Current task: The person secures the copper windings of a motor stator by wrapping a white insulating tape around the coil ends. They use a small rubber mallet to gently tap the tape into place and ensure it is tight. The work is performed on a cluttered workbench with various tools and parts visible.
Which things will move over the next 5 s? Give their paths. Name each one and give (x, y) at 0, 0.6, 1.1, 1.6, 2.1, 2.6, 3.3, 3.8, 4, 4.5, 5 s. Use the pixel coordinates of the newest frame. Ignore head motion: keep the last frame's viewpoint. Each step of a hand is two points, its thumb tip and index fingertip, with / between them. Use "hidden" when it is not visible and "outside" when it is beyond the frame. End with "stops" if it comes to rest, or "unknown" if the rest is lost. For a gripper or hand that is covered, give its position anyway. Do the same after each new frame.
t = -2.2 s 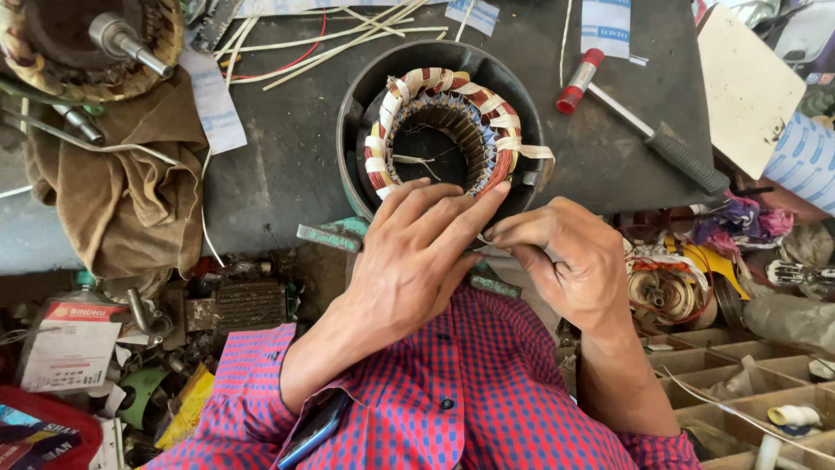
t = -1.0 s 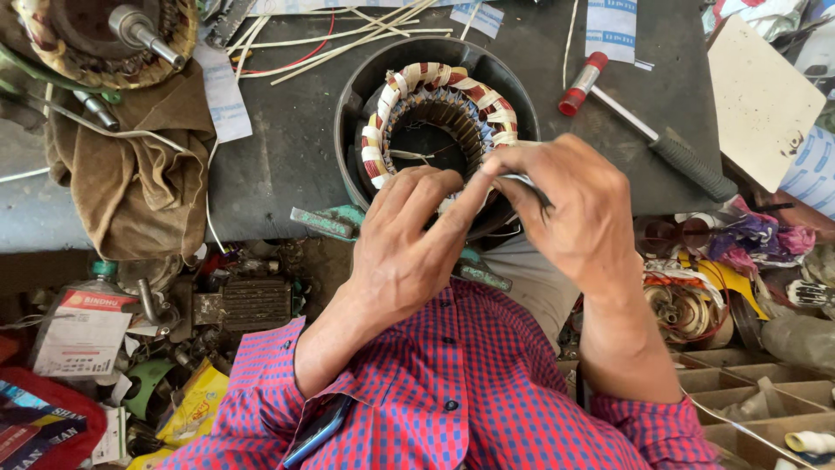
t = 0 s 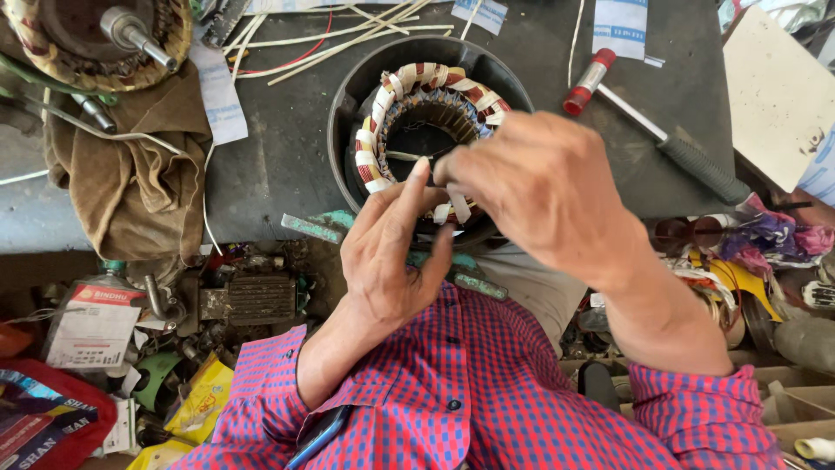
red-tipped mallet: (646, 125) (646, 125) (621, 125) (596, 203) (565, 298) (540, 267) (549, 254) (535, 270) (532, 265) (529, 265) (527, 253)
white insulating tape strip: (457, 204) (457, 241) (441, 214) (443, 227) (445, 249) (441, 248) (442, 243) hidden hidden hidden hidden
left hand: (440, 221)/(421, 160) (457, 241)/(460, 197) (440, 252)/(444, 214) (439, 252)/(451, 232) (420, 271)/(440, 243) (431, 265)/(440, 244) (425, 270)/(437, 240) (430, 296)/(447, 269) (432, 291)/(447, 274) (455, 281)/(457, 269) (455, 276)/(452, 271)
right hand: (450, 179)/(461, 174) (649, 136)/(654, 107) (656, 206)/(644, 175) (679, 302)/(633, 266) (646, 334)/(634, 360) (644, 333)/(596, 310) (642, 343)/(598, 289) (611, 332)/(574, 288) (612, 321)/(574, 280) (595, 308)/(559, 269) (590, 297)/(559, 265)

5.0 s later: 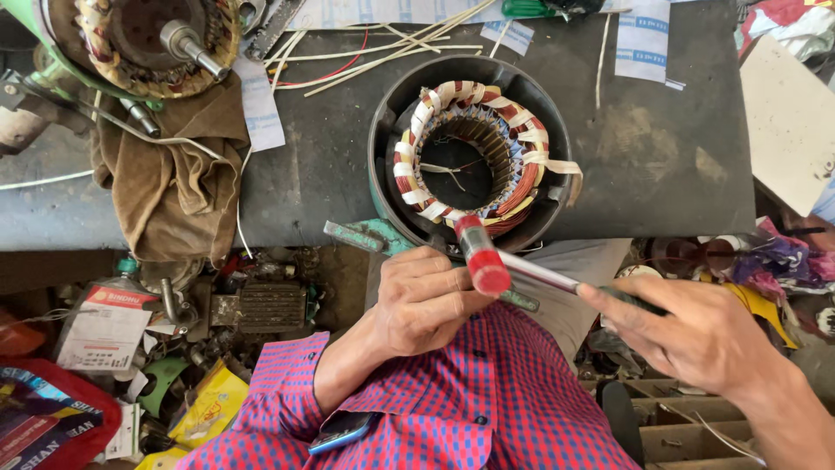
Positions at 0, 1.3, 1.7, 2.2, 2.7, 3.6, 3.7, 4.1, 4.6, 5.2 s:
red-tipped mallet: (558, 282) (646, 183) stops
white insulating tape strip: hidden (555, 222) (539, 230) (541, 227) (553, 207) (552, 201) (551, 201) (519, 187) (487, 190) (483, 192)
left hand: (486, 301)/(484, 296) (547, 220)/(581, 185) (512, 224)/(563, 174) (495, 227)/(555, 167) (488, 230)/(495, 157) (499, 218)/(528, 133) (499, 216)/(528, 129) (494, 216)/(511, 107) (493, 216)/(482, 112) (486, 221)/(471, 111)
right hand: (615, 328)/(587, 295) (522, 226)/(573, 159) (523, 232)/(524, 222) (523, 223)/(524, 209) (529, 198)/(533, 190) (530, 195)/(532, 182) (528, 193)/(533, 179) (511, 189)/(508, 170) (509, 181)/(492, 165) (494, 181)/(489, 171)

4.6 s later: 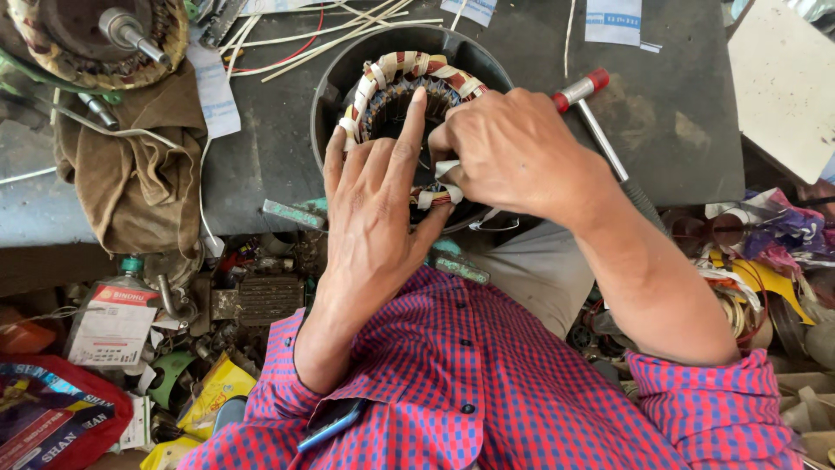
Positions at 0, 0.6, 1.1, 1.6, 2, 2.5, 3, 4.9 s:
white insulating tape strip: (446, 172) (443, 175) (503, 190) (543, 234) (542, 274) (520, 291) (517, 277) (552, 104)
motor stator in green housing: (416, 125) (417, 123) (414, 119) (396, 102) (416, 135) stops
left hand: (447, 199)/(412, 90) (440, 204)/(401, 89) (458, 176)/(474, 103) (434, 169)/(452, 125) (441, 190)/(455, 166) (498, 266)/(502, 179) (489, 281)/(529, 246) unknown
right hand: (467, 161)/(449, 146) (451, 162)/(446, 153) (510, 213)/(517, 179) (654, 295)/(657, 275) (688, 294)/(680, 274) (579, 284)/(567, 262) (574, 307)/(565, 231) (509, 220)/(489, 196)

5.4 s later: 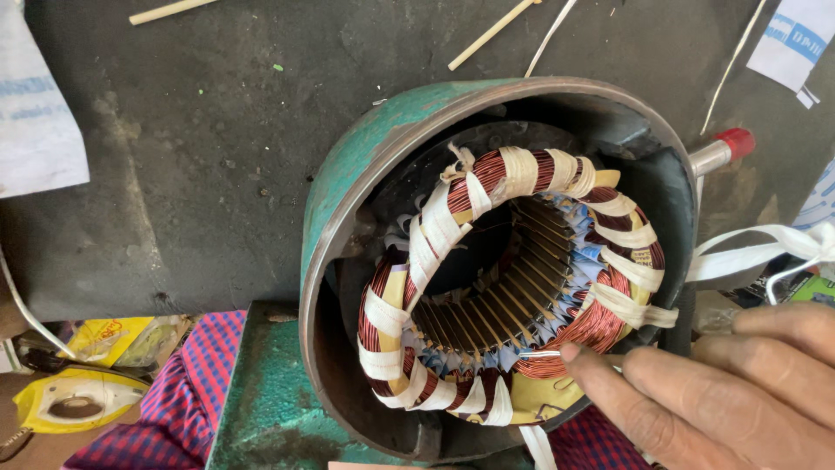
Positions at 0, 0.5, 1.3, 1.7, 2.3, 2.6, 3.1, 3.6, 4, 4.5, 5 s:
white insulating tape strip: (750, 251) (538, 455) (526, 462) (608, 460) (594, 392) (609, 424) outside outside (649, 412) (638, 439) (646, 371)
right hand: (621, 400)/(583, 374) (585, 410)/(545, 365) (523, 364)/(507, 346) (562, 404)/(519, 369) (542, 319)/(495, 309) (560, 362)/(506, 345) (684, 434)/(696, 394) outside (544, 387)/(753, 310) (535, 392)/(682, 329) (569, 382)/(641, 338)

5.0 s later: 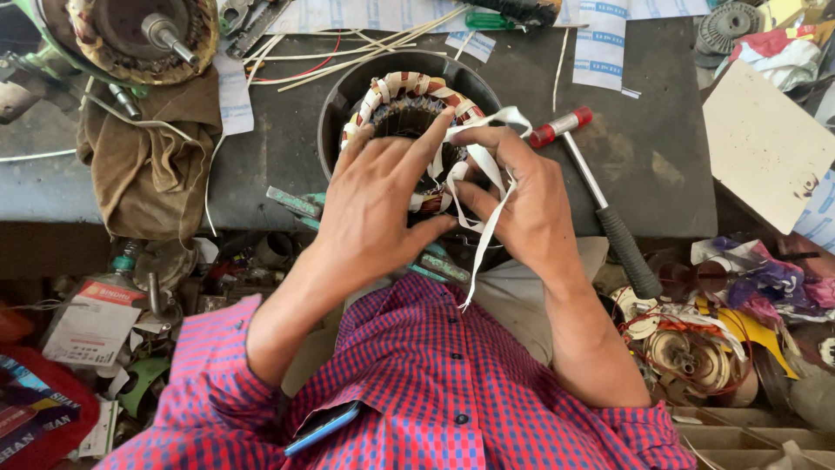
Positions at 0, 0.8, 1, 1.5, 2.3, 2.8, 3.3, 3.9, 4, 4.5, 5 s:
white insulating tape strip: (485, 170) (519, 181) (519, 182) (510, 171) (439, 165) (464, 147) (513, 179) (502, 183) (495, 182) (495, 182) (490, 205)
left hand: (446, 217)/(442, 104) (445, 210)/(447, 112) (456, 217)/(450, 110) (448, 210)/(447, 113) (443, 244)/(423, 162) (468, 297)/(430, 194) (464, 296)/(437, 175) (462, 299)/(448, 166) (462, 299)/(445, 166) (462, 298)/(444, 159) (459, 299)/(438, 159)
right hand: (456, 189)/(463, 137) (507, 189)/(496, 174) (508, 192)/(501, 177) (471, 172)/(475, 156) (437, 165)/(443, 154) (453, 160)/(461, 138) (527, 192)/(531, 158) (635, 157)/(633, 100) (662, 169)/(647, 131) (491, 256)/(498, 231) (521, 245)/(533, 235)

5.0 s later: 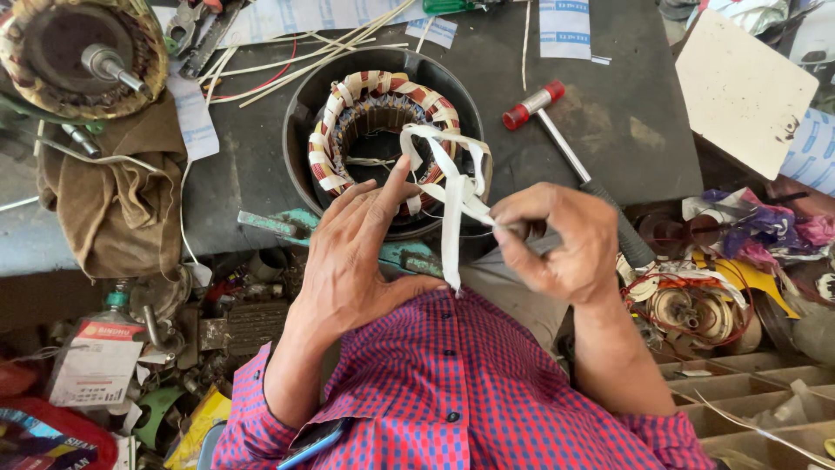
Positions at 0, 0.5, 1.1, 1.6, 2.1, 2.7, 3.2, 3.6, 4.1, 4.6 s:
white insulating tape strip: (457, 193) (440, 182) (448, 185) (449, 200) (531, 321) (452, 219) (461, 234) (472, 237) (470, 236) (461, 241)
motor stator in green housing: (385, 144) (382, 150) (388, 149) (393, 145) (391, 135) (394, 138) (400, 136) (393, 141) (391, 138) (392, 134)
left hand: (445, 290)/(398, 156) (439, 285)/(384, 154) (449, 286)/(389, 146) (450, 286)/(396, 149) (453, 292)/(402, 152) (484, 278)/(419, 198) (473, 267)/(424, 194) (470, 260)/(419, 204) (459, 256)/(419, 205) (448, 269)/(412, 191)
right hand: (497, 228)/(507, 216) (472, 135)/(459, 135) (485, 200)/(474, 201) (474, 230)/(489, 206) (635, 330)/(630, 313) (471, 266)/(476, 234) (479, 261)/(480, 257) (492, 268)/(492, 276) (505, 287)/(510, 284) (492, 287)/(493, 292)

